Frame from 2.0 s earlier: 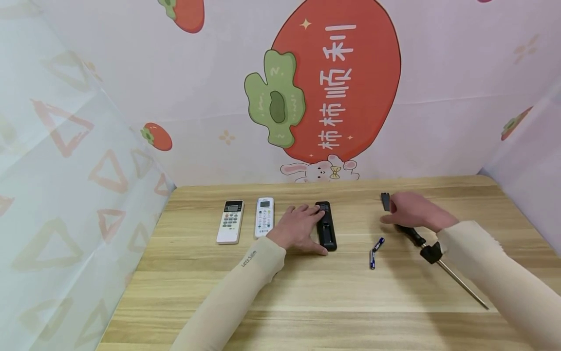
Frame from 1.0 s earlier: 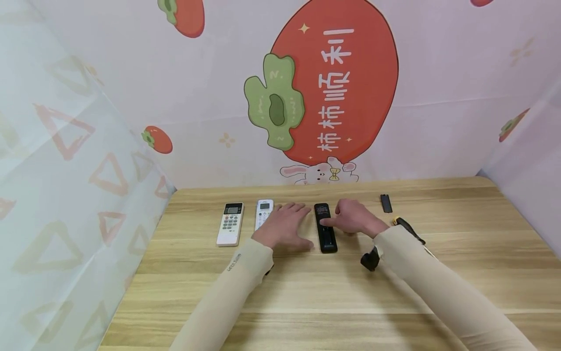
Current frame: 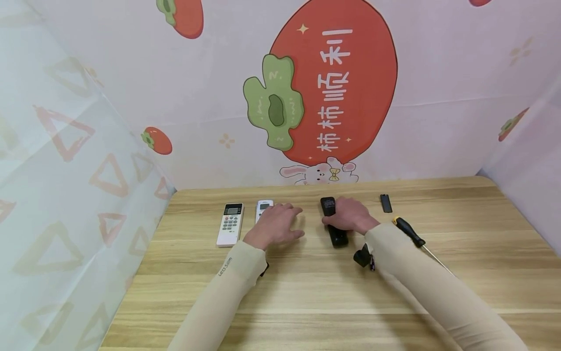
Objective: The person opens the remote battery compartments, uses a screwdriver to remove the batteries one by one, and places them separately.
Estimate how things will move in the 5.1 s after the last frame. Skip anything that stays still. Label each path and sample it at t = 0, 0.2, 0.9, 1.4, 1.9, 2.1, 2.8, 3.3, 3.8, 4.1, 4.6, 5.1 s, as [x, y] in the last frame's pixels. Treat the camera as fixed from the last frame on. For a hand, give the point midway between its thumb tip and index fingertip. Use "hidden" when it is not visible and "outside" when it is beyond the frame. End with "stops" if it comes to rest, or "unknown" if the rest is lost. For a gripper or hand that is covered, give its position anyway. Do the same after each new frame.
black remote control: [334, 222] [346, 216] [367, 211] [369, 210] [371, 211] [372, 211] [370, 206] stops
white remote with rounded corners: [262, 212] [262, 212] [262, 212] [262, 212] [262, 212] [262, 212] [262, 212] [262, 212] [268, 215] [269, 215] [273, 211] [290, 210]
left hand: [299, 223] [298, 223] [294, 222] [293, 222] [293, 223] [293, 223] [286, 218] [272, 213] [264, 215] [262, 216] [269, 214] [285, 208]
right hand: [327, 221] [340, 216] [362, 210] [364, 210] [368, 210] [368, 210] [371, 212] [366, 217] [365, 220] [365, 221] [364, 220] [357, 220]

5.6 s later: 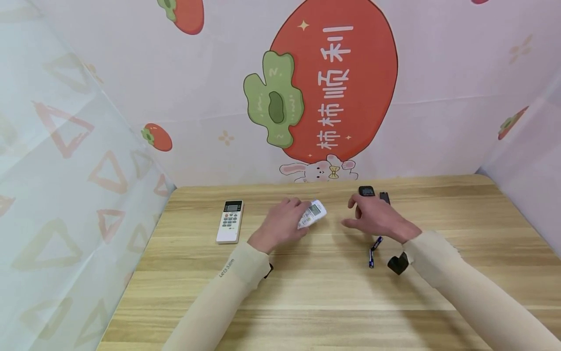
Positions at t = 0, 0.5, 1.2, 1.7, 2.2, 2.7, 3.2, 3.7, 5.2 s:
white remote with rounded corners: [307, 216] [317, 229] [320, 229] [322, 227] [323, 223] [323, 221] [321, 225] [323, 228] [323, 223]
left hand: [305, 217] [316, 231] [317, 233] [315, 229] [309, 229] [308, 228] [306, 228] [309, 234] [308, 232]
right hand: [344, 217] [330, 226] [325, 233] [328, 232] [332, 229] [332, 228] [332, 232] [336, 231] [331, 232]

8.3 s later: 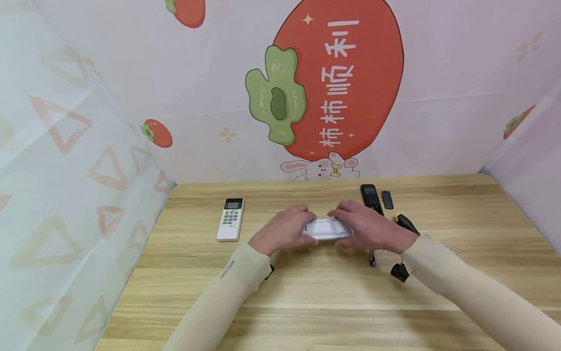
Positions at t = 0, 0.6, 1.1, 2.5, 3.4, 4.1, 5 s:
white remote with rounded corners: [328, 229] [328, 230] [328, 230] [326, 234] [323, 218] [326, 215] [320, 219]
white battery cover: hidden hidden hidden [314, 237] [319, 228] [326, 225] [321, 227]
left hand: [312, 234] [314, 238] [317, 239] [315, 234] [317, 226] [321, 222] [315, 223]
right hand: [329, 232] [330, 233] [331, 234] [331, 236] [335, 208] [327, 205] [318, 213]

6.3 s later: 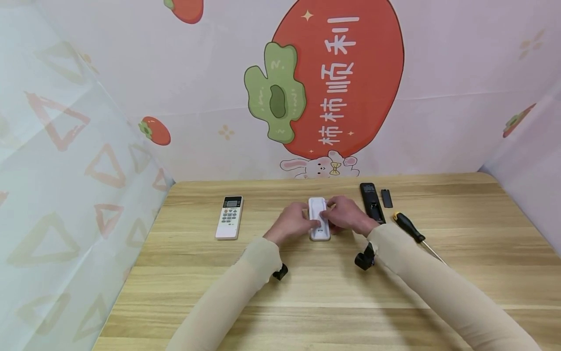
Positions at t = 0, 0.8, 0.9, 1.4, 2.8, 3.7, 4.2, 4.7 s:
right hand: [319, 211] [318, 220] [317, 222] [313, 228] [311, 229] [312, 230] [315, 232] [317, 235]

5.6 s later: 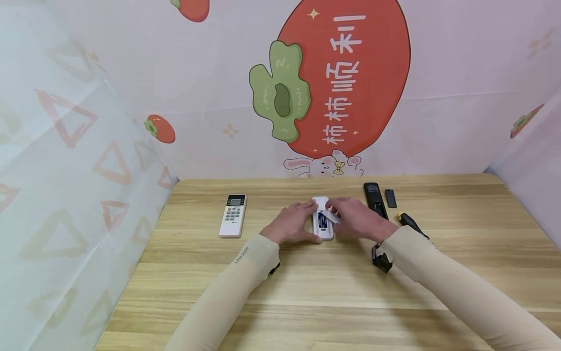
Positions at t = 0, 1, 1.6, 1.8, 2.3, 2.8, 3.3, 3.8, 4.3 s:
white battery cover: [331, 216] [347, 195] stops
right hand: [326, 219] [345, 195] [345, 193] [347, 194] [356, 199] [379, 211] [401, 213] [408, 229] [402, 224]

